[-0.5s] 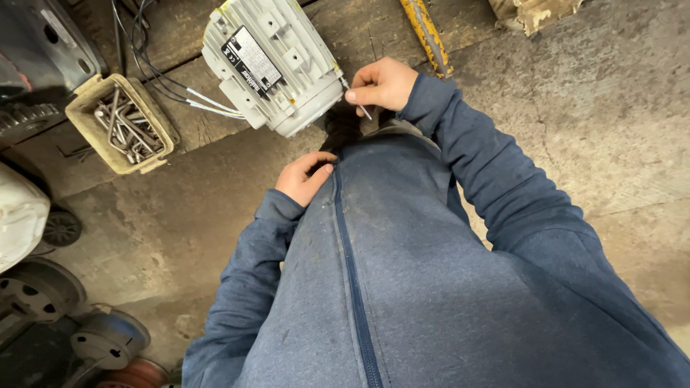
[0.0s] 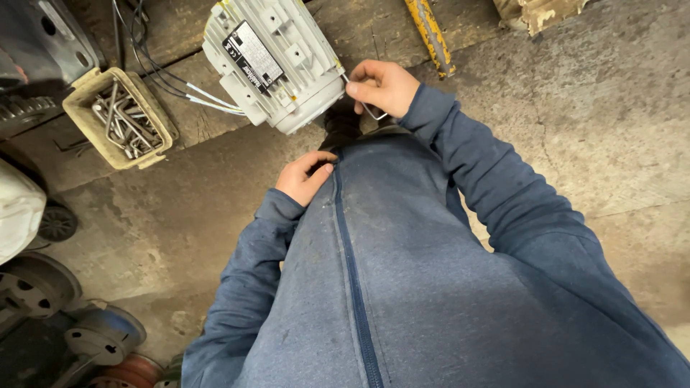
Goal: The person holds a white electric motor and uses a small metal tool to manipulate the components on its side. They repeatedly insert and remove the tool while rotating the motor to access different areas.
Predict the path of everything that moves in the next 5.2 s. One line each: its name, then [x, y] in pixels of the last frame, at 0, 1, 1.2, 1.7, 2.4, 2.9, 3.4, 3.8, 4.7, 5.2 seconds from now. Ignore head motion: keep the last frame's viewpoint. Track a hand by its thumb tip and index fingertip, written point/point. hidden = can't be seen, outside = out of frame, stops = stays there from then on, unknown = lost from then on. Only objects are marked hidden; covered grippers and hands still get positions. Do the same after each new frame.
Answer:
white electric motor: [274, 58] [274, 58] [274, 58] [274, 58] [304, 24] [270, 49] [306, 32] [344, 18] [262, 54] [267, 51]
small metal hex key: [363, 102] [453, 20] [428, 35] [378, 66] [425, 6] [415, 35] [420, 28] [443, 28] [376, 67] [359, 70]
left hand: [330, 168]/[333, 156] [334, 169]/[336, 157] [317, 164]/[318, 151] [224, 99]/[208, 75] [314, 61]/[245, 14] [240, 90]/[207, 43] [315, 80]/[247, 12] [359, 61]/outside [226, 99]/[218, 71] [235, 94]/[224, 70]
right hand: [351, 89]/[351, 87] outside [397, 31]/[381, 31] [367, 65]/[355, 47] [416, 2]/outside [401, 33]/[386, 38] [404, 26]/[390, 30] [429, 23]/[415, 25] [364, 71]/[356, 59] [351, 82]/[342, 71]

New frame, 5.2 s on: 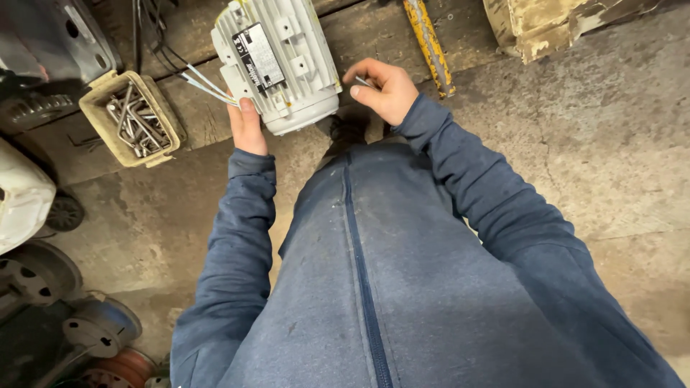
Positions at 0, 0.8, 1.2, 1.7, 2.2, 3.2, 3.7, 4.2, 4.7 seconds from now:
white electric motor: [277, 59] [271, 65] [271, 66] [270, 66] [270, 69] [309, 52] [279, 64] [347, 48] [275, 61]
small metal hex key: [363, 82] [355, 90] [360, 71] [344, 69] [338, 76] [401, 40] [403, 56] [420, 54] [388, 79]
left hand: [244, 99]/[235, 75] [234, 105]/[240, 82] [235, 105]/[239, 79] [234, 106]/[241, 82] [234, 108]/[243, 87] [309, 82]/[251, 36] [250, 103]/[219, 61] [347, 66]/[296, 10] [246, 94]/[219, 48]
right hand: [355, 93]/[348, 82] [347, 97]/[335, 75] [368, 77]/[363, 65] [348, 67]/[346, 67] [342, 73]/[342, 72] [404, 46]/[399, 34] [394, 60]/[390, 53] [411, 55]/[407, 50] [382, 82]/[377, 64]

